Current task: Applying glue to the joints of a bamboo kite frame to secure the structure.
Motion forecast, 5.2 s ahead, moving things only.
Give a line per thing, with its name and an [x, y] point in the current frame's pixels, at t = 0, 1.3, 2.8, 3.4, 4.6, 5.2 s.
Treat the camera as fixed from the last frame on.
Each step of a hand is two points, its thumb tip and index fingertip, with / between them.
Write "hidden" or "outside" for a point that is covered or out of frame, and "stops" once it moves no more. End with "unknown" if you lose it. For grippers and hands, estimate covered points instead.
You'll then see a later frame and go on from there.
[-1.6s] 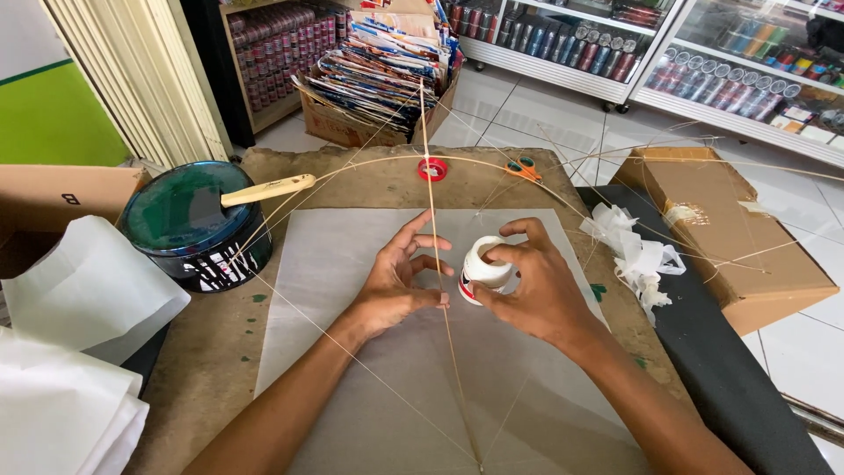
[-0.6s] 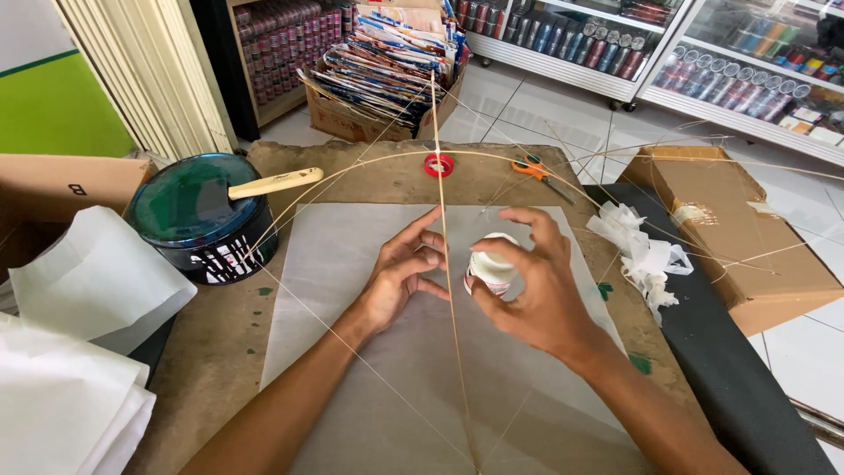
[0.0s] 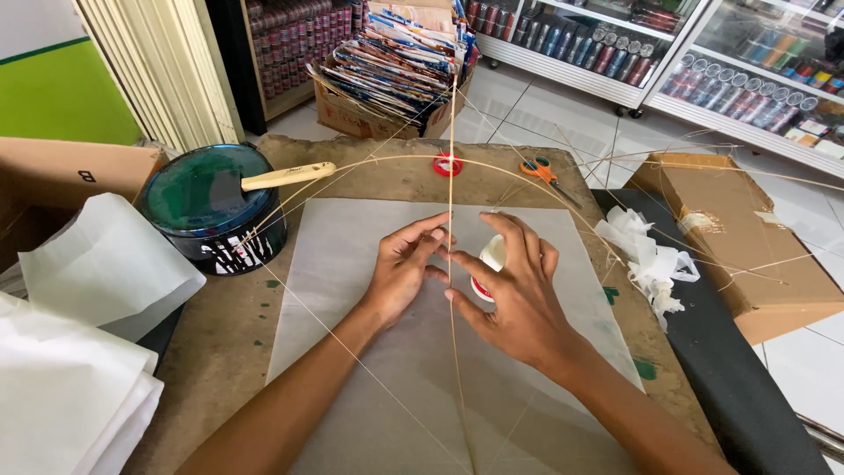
right hand: [451, 292]/[455, 262] [443, 307]/[450, 270] [445, 318]/[441, 260] [445, 341]/[451, 300] [439, 354]/[441, 301] [449, 367]/[443, 320]

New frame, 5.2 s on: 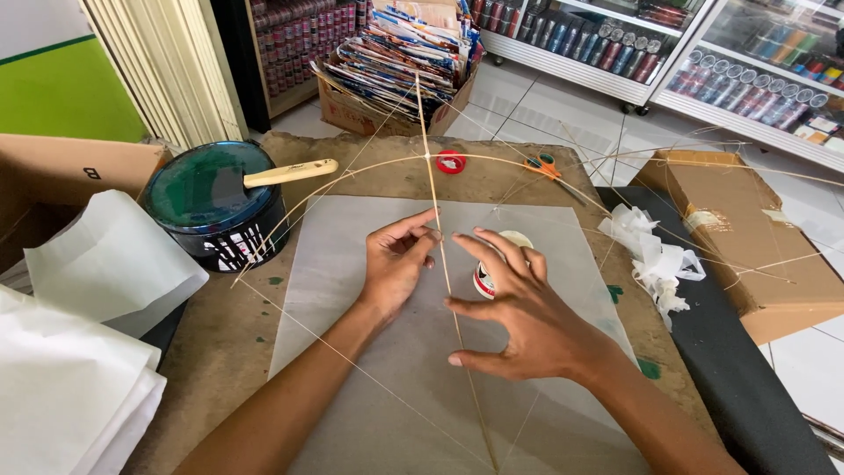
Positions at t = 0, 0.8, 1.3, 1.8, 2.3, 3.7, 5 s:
bamboo kite frame with string: [439, 237] [439, 237] [439, 238] [438, 238] [438, 232] [477, 215] [461, 191]
left hand: [436, 236]/[438, 211] [434, 241]/[439, 213] [435, 240]/[440, 214] [435, 236]/[438, 212] [432, 232]/[436, 206] [471, 300]/[474, 228] [471, 305]/[468, 235]
right hand: [449, 364]/[443, 317] [446, 339]/[442, 295] [453, 373]/[451, 346] [451, 367]/[463, 350] [466, 376]/[482, 342] [475, 335]/[491, 309] [503, 275]/[518, 250]

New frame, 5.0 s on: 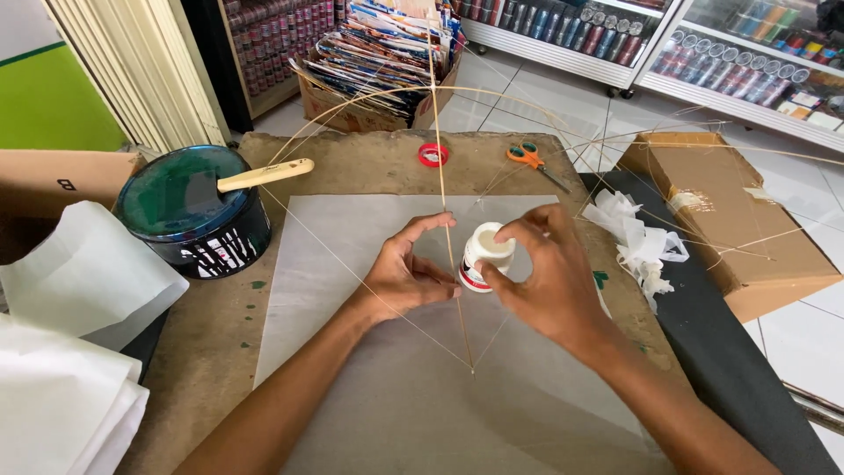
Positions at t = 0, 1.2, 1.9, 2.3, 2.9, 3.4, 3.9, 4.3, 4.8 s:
left hand: [456, 298]/[451, 228] [457, 297]/[455, 217] [457, 299]/[456, 216] [455, 297]/[456, 216] [456, 299]/[456, 214] [458, 298]/[455, 212] [455, 298]/[456, 214] [456, 294]/[451, 212] [440, 259]/[447, 211]
right hand: [485, 267]/[499, 241] [469, 289]/[458, 269] [477, 284]/[459, 267] [482, 294]/[459, 284] [482, 281]/[457, 248] [481, 289]/[457, 272] [485, 298]/[454, 286] [486, 293]/[455, 261] [481, 303]/[455, 285]

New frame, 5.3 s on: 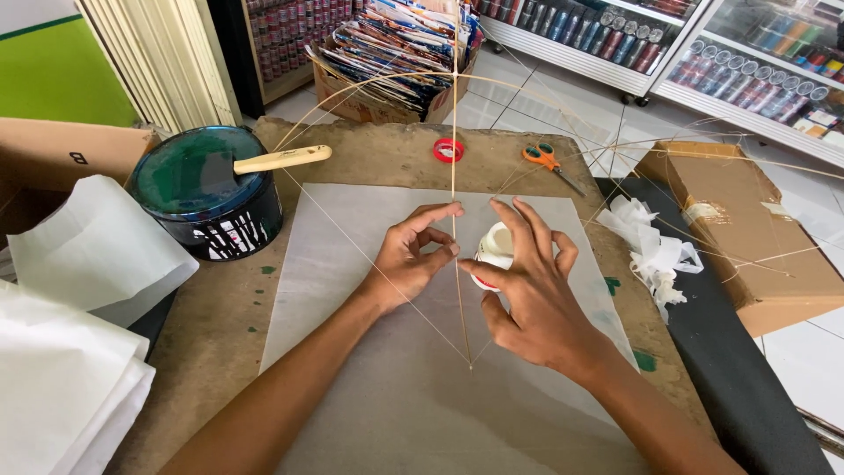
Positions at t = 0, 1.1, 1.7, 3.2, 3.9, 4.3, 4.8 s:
right hand: [490, 301]/[466, 277] [489, 327]/[454, 308] [495, 333]/[453, 316] [471, 317]/[452, 288] [487, 281]/[500, 253] stops

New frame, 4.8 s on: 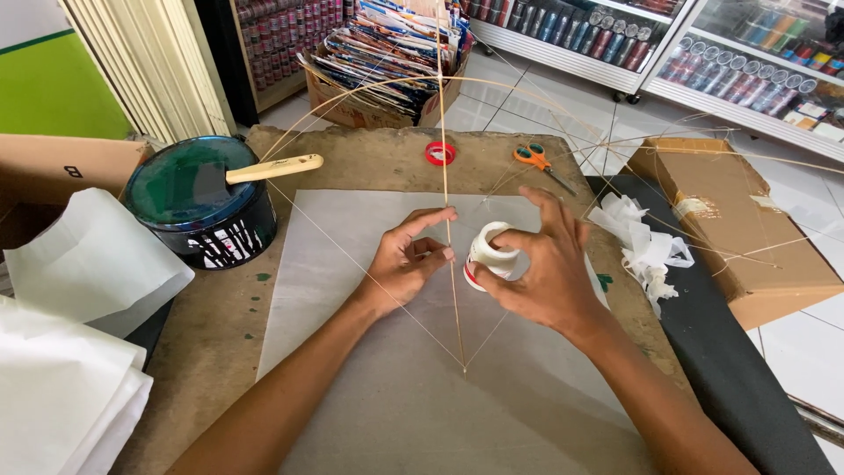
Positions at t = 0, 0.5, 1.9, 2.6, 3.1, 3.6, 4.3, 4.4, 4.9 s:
right hand: [477, 276]/[493, 257] [498, 328]/[483, 304] [496, 371]/[465, 369] [497, 373]/[467, 373] [492, 352]/[460, 336] [495, 372]/[473, 375] [470, 375]/[474, 361] [473, 379]/[476, 370] [467, 375]/[456, 337]

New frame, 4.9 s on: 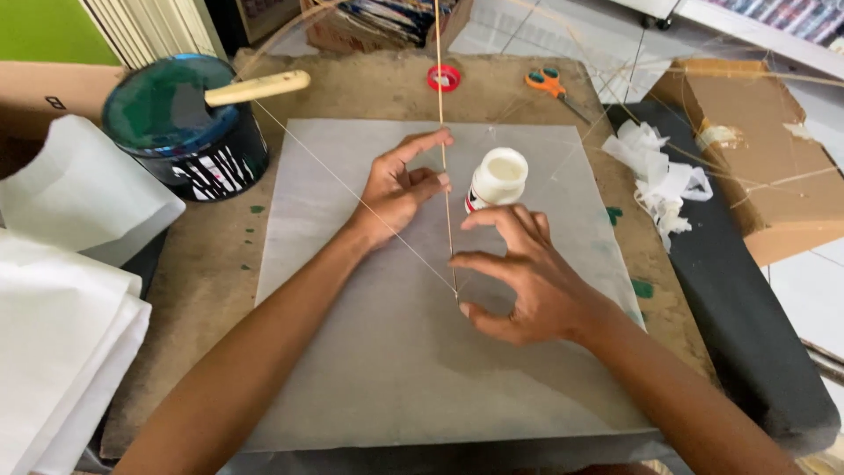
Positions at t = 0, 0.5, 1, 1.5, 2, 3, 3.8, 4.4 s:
right hand: [463, 306]/[452, 270] [465, 317]/[462, 300] [464, 303]/[459, 275] [466, 328]/[464, 303] [465, 332]/[465, 315] [465, 320]/[468, 310] [466, 315]/[463, 301] [467, 306]/[454, 269]

